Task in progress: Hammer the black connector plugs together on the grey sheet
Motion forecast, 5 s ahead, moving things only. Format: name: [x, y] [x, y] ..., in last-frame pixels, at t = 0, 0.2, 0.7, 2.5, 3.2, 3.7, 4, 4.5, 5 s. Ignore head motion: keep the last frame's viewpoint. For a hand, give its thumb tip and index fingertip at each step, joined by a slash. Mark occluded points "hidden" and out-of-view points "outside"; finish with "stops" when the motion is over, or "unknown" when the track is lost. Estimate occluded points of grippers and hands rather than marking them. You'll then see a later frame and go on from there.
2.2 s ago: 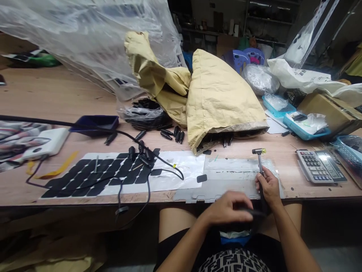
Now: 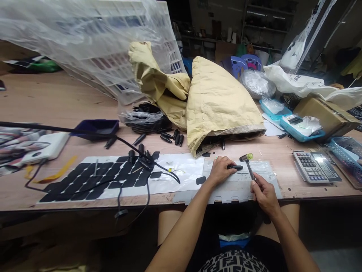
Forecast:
small mallet with yellow tip: [253, 180] [249, 180] [258, 172] [256, 172] [256, 171] [254, 166] [256, 172] [257, 172] [252, 182]
black connector plug: [235, 167] [234, 167] [239, 180] hidden hidden hidden hidden hidden hidden
black connector plug: hidden hidden hidden hidden hidden hidden [222, 144] [233, 167] [233, 167]
left hand: [236, 169]/[236, 166] [236, 170]/[236, 166] [241, 185]/[241, 181] unknown
right hand: [251, 183]/[249, 173] [248, 182]/[245, 175] [254, 171]/[253, 166] [251, 172]/[252, 166] [251, 172]/[252, 167] [252, 173]/[251, 167] [253, 172]/[251, 166] [253, 172]/[251, 167] [250, 184]/[249, 174]

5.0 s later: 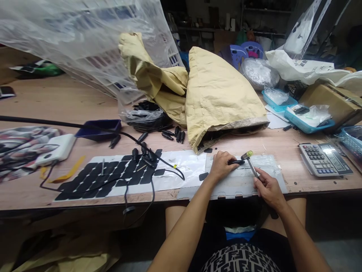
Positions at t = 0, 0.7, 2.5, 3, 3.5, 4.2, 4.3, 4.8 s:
small mallet with yellow tip: [257, 177] [252, 175] [261, 165] [262, 165] [258, 168] [254, 173] [252, 175] [263, 166]
black connector plug: hidden hidden hidden [216, 136] [237, 160] stops
left hand: [238, 165]/[237, 161] [238, 164]/[237, 160] [218, 131]/[213, 134] [218, 138]/[215, 139] [238, 163]/[237, 159] [238, 163]/[237, 159] [238, 163]/[237, 159] [239, 164]/[237, 162]
right hand: [254, 178]/[253, 168] [250, 176]/[247, 169] [257, 166]/[255, 159] [257, 165]/[256, 159] [255, 168]/[253, 161] [252, 176]/[248, 168] [250, 176]/[246, 170] [259, 163]/[257, 160]

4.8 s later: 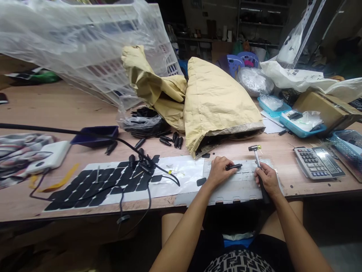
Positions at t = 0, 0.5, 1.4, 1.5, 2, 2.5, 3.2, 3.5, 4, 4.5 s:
small mallet with yellow tip: [260, 169] [257, 169] [257, 170] [257, 170] [258, 170] [254, 180] [253, 177] [259, 170] [257, 171] [256, 170]
black connector plug: hidden hidden [216, 145] [220, 148] [234, 168] [235, 166] [235, 166] [234, 166] [240, 219] hidden
left hand: [237, 168]/[235, 166] [242, 232]/[243, 221] [215, 147]/[215, 142] [221, 150]/[222, 147] [235, 171]/[234, 166] [236, 169]/[236, 165] [236, 168]/[235, 165] [236, 168]/[235, 165] [241, 226]/[243, 219] [230, 149]/[230, 152]
right hand: [256, 167]/[254, 164] [253, 170]/[252, 164] [254, 170]/[252, 163] [254, 170]/[252, 164] [253, 170]/[252, 164] [251, 183]/[249, 174] [250, 179]/[247, 172] [256, 168]/[254, 165] [253, 171]/[252, 166] [253, 171]/[251, 165]

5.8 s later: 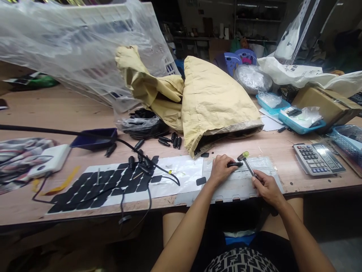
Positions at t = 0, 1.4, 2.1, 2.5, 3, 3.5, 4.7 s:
black connector plug: hidden hidden [209, 142] [236, 166] [236, 165] [234, 164] hidden
left hand: [237, 167]/[236, 164] [245, 182]/[246, 179] [212, 144]/[209, 142] [237, 169]/[236, 166] [237, 167]/[237, 164] [237, 167]/[236, 164] [244, 229]/[244, 220]

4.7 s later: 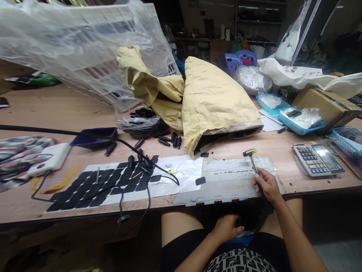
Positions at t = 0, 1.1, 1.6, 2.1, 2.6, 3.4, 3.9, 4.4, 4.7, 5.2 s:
black connector plug: hidden hidden [224, 152] [239, 164] [238, 163] [248, 197] hidden hidden hidden hidden
left hand: [244, 229]/[243, 220] [204, 147]/[202, 146] [223, 155]/[222, 152] [238, 166]/[237, 164] [238, 166]/[236, 164] [246, 202]/[244, 198] [242, 244]/[243, 232] [207, 143]/[204, 138] [205, 141]/[201, 140] [238, 166]/[238, 163]

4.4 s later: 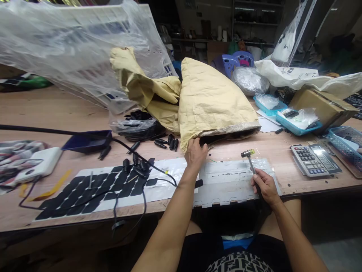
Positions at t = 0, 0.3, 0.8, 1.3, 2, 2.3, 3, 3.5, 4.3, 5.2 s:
small mallet with yellow tip: [254, 174] [254, 173] [256, 174] [254, 178] [248, 180] [255, 173] stops
left hand: [205, 144]/[201, 139] [202, 143]/[199, 141] [236, 168]/[236, 165] [235, 168]/[235, 165] [236, 167]/[235, 165] [236, 167]/[235, 165] [238, 223]/[238, 223] [237, 223]/[236, 216] [243, 219]/[242, 222] [199, 147]/[194, 151]
right hand: [254, 175]/[250, 170] [254, 175]/[250, 170] [254, 174]/[250, 169] [252, 178]/[248, 172] [246, 182]/[242, 175] [254, 175]/[251, 169] stops

